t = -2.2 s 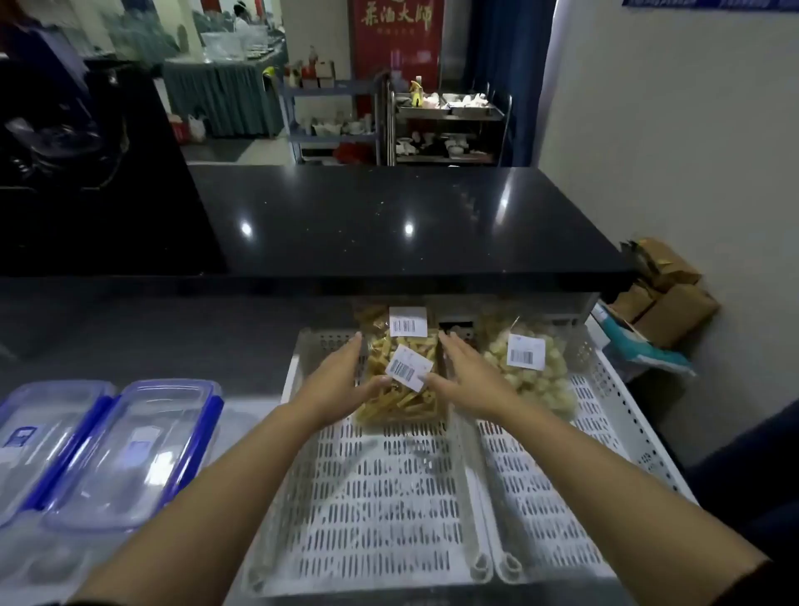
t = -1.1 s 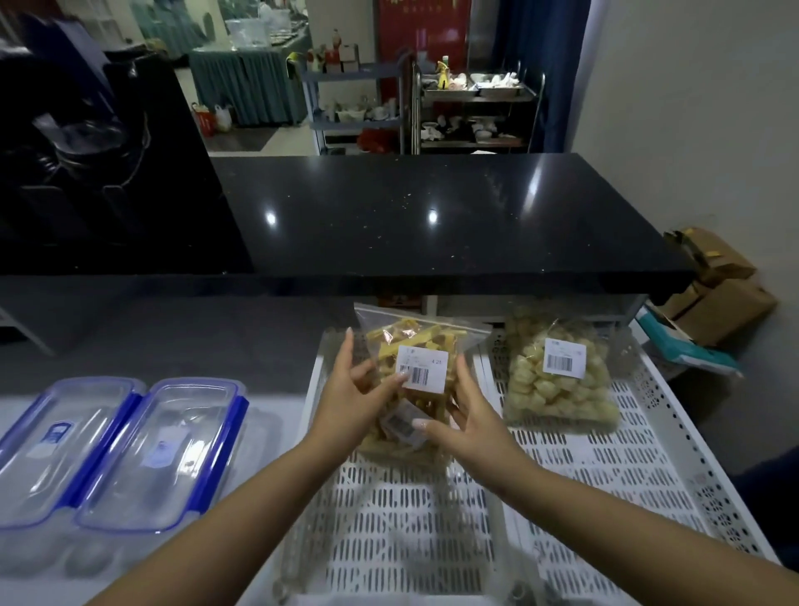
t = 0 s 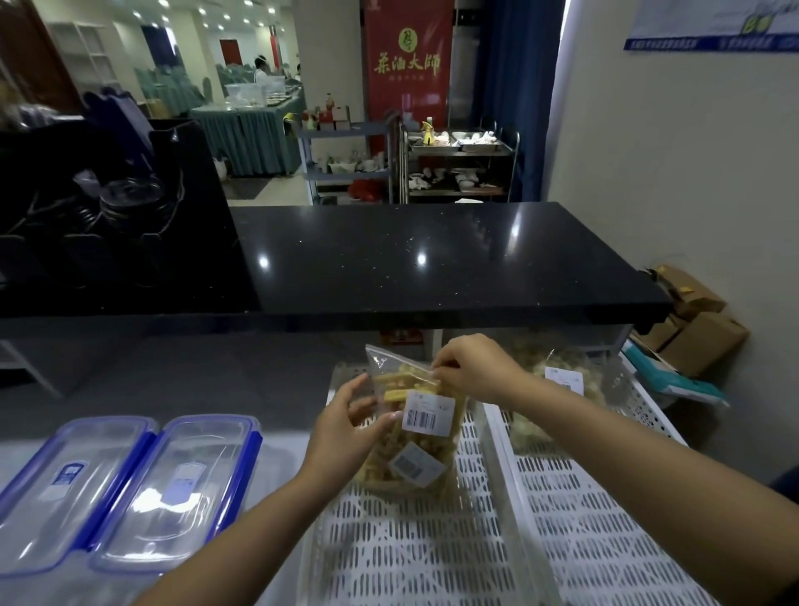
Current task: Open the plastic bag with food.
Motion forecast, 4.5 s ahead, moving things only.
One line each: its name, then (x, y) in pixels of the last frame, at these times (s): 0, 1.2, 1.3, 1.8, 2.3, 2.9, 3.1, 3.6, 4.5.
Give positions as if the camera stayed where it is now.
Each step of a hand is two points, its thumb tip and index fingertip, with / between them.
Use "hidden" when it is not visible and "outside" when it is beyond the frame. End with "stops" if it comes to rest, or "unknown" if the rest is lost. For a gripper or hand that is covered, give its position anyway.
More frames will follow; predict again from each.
clear bag of yellow snack sticks: (412, 431) (434, 572) (437, 571) (470, 552) (486, 529) (488, 527) (496, 537) (508, 543) (514, 547)
left hand: (399, 416)/(372, 375) (393, 429)/(391, 454) (398, 426)/(396, 452) (425, 406)/(428, 431) (427, 400)/(435, 422) (434, 392)/(443, 416) (433, 391)/(443, 415) (438, 381)/(455, 406) (422, 383)/(441, 409)
right hand: (430, 368)/(428, 371) (383, 454)/(392, 462) (388, 451)/(396, 460) (429, 412)/(443, 430) (431, 397)/(442, 418) (439, 395)/(440, 416) (437, 392)/(442, 414) (436, 384)/(431, 408) (445, 378)/(443, 403)

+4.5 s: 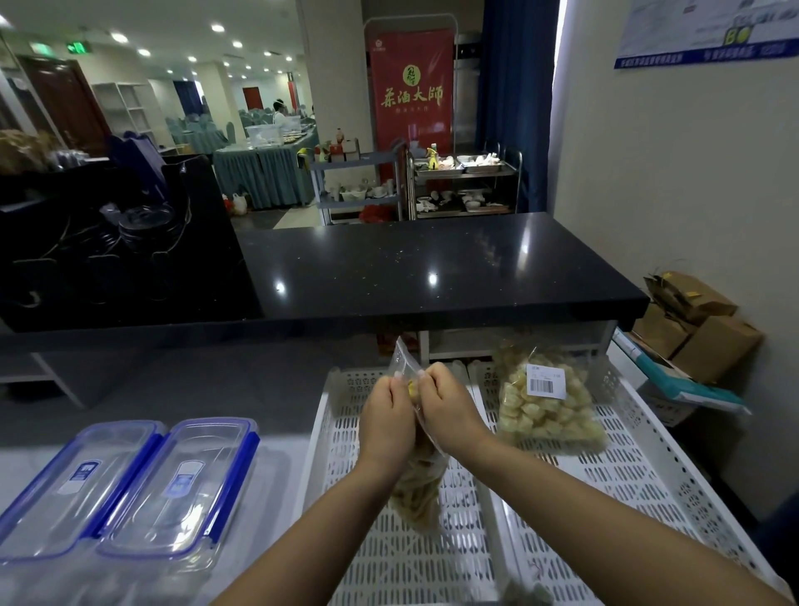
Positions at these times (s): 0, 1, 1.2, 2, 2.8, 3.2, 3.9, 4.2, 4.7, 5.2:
clear bag of yellow snack sticks: (421, 475) (420, 411) (439, 412) (490, 410) (488, 392) stops
clear bag of pale round puffs: (547, 400) (547, 400) (547, 400) (547, 400) (546, 394) (548, 397) (569, 444) (561, 468) stops
left hand: (395, 374)/(413, 398) (382, 338)/(385, 371) (426, 341)/(426, 372) (472, 347)/(465, 376) (518, 332)/(511, 325) (518, 343)/(507, 330) (583, 352)/(577, 381) (554, 381)/(558, 406) (573, 399)/(574, 408) (576, 389)/(573, 409)
right hand: (417, 369)/(416, 392) (480, 350)/(484, 373) (505, 363)/(509, 386) (531, 380)/(532, 399) (567, 336)/(579, 351) (578, 351)/(577, 357) (600, 405)/(609, 402) (586, 433)/(589, 430) (555, 368)/(564, 388) (569, 360)/(573, 382)

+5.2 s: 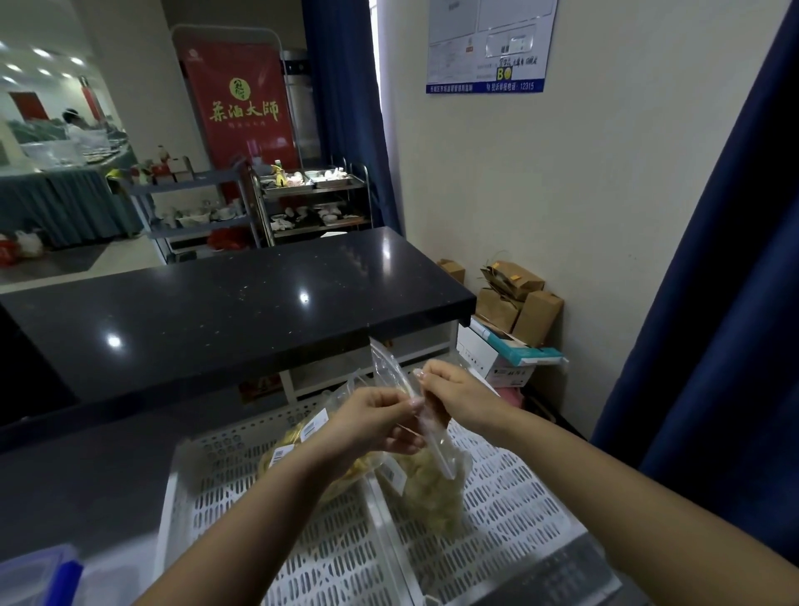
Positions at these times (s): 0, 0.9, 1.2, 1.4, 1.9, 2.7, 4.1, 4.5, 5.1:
clear bag of pale round puffs: (427, 475) (433, 472) (430, 471) (428, 467) (436, 431) (459, 422) (473, 425) stops
left hand: (423, 402)/(426, 419) (426, 381)/(434, 408) (423, 371)/(436, 395) (424, 370)/(434, 392) (398, 337)/(402, 360) (493, 319)/(485, 347) (360, 371)/(366, 395) (223, 463)/(238, 467) (14, 593)/(36, 588)
right hand: (416, 374)/(421, 394) (420, 393)/(427, 396) (421, 382)/(428, 388) (429, 372)/(436, 383) (491, 331)/(495, 348) (544, 353)/(545, 367) (423, 340)/(423, 341) (280, 415)/(281, 416) (272, 424)/(285, 417)

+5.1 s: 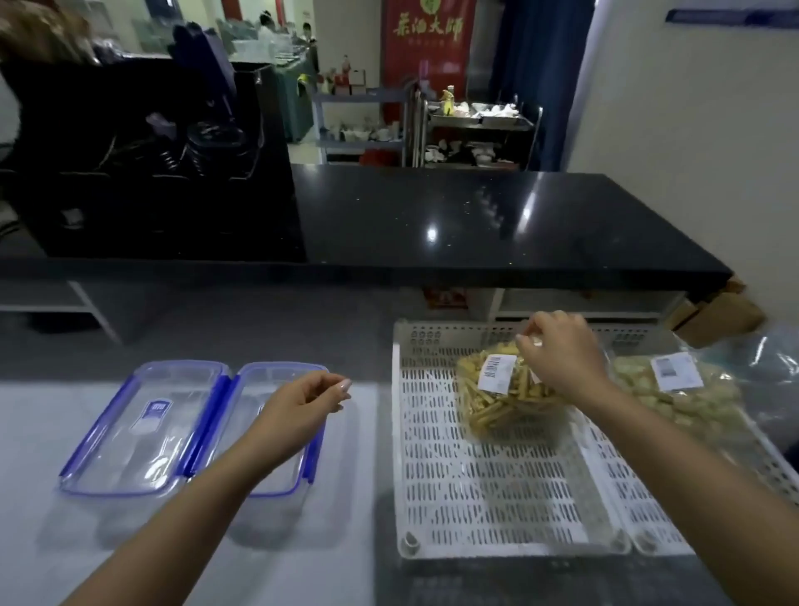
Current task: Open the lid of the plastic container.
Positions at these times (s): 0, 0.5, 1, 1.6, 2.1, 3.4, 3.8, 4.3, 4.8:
clear lid with blue rim: (265, 419) (265, 419) (265, 419) (272, 425) (286, 416) (300, 411) (293, 410) (284, 375) (252, 376)
clear container with blue latches: (267, 444) (267, 444) (267, 444) (275, 446) (290, 438) (308, 435) (304, 435) (306, 428) (306, 428)
left hand: (344, 380)/(350, 383) (322, 376)/(328, 367) (273, 420)/(253, 380) (284, 426)/(255, 380) (290, 418)/(270, 377) (250, 421)/(269, 427) (260, 395)/(272, 385) (265, 369)/(264, 349) (187, 404)/(180, 373)
right hand: (519, 330)/(524, 329) (462, 343)/(473, 336) (316, 393)/(330, 417) (320, 388)/(307, 416) (334, 376)/(348, 368) (310, 404)/(339, 370) (307, 405)/(347, 368) (309, 373)/(337, 325) (289, 368)/(292, 332)

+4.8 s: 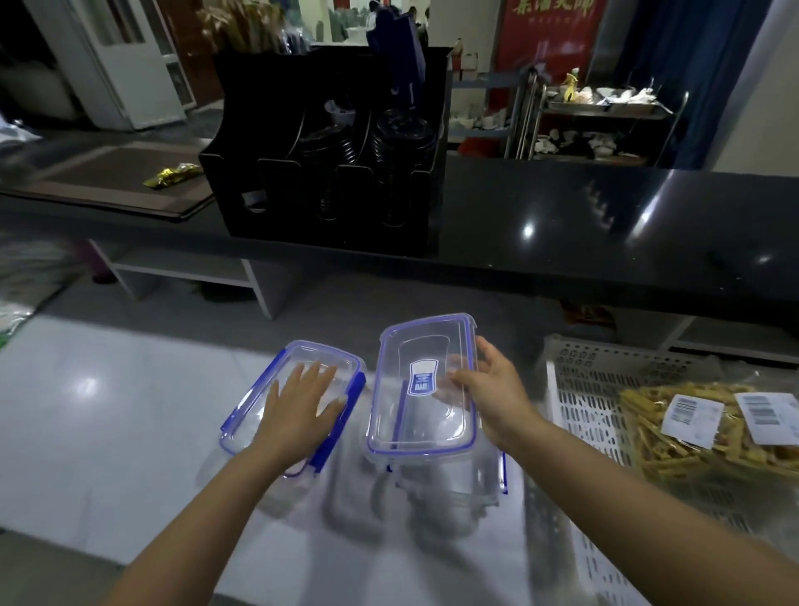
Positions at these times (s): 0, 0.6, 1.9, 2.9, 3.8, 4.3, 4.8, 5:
clear lid with blue rim: (424, 381) (345, 381) (340, 414) stops
clear lid with blue rim: (293, 406) (226, 379) (231, 373) (242, 382) (149, 317) (128, 360) (157, 383) (170, 393)
clear container with blue latches: (296, 426) (232, 398) (238, 394) (248, 404) (255, 400) stops
left hand: (343, 393)/(334, 360) (258, 383)/(260, 347) (219, 355)/(217, 328) (207, 381)/(215, 377) (143, 301)/(189, 303) (119, 350)/(140, 344) (132, 373)/(135, 380) (142, 380)/(153, 382)
right hand: (449, 375)/(452, 337) (366, 354)/(383, 323) (286, 361)/(293, 382) (305, 377)/(306, 381) (164, 298)/(195, 271) (115, 351)/(147, 326) (186, 432)/(198, 400) (187, 444)/(191, 419)

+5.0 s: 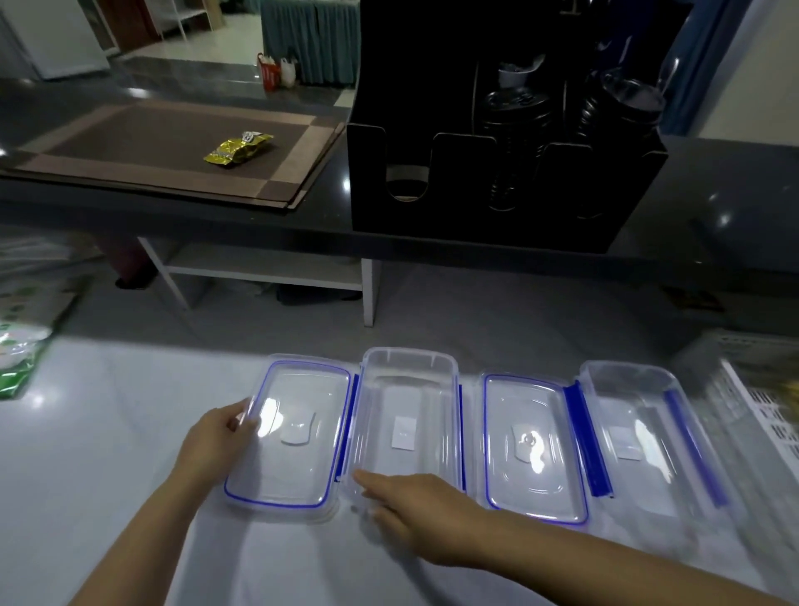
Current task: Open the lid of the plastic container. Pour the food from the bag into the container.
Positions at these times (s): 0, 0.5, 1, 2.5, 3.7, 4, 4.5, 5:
left hand: (252, 417)/(262, 417) (282, 413)/(263, 393) (544, 441)/(535, 388) outside outside/(765, 473) (791, 509)/(741, 475) (742, 464)/(728, 497) (749, 444)/(742, 481)
right hand: (374, 504)/(354, 467) (394, 504)/(378, 458) (622, 486)/(615, 440) outside outside/(779, 479) (777, 489)/(738, 466) (732, 455)/(705, 486) (754, 446)/(693, 449)

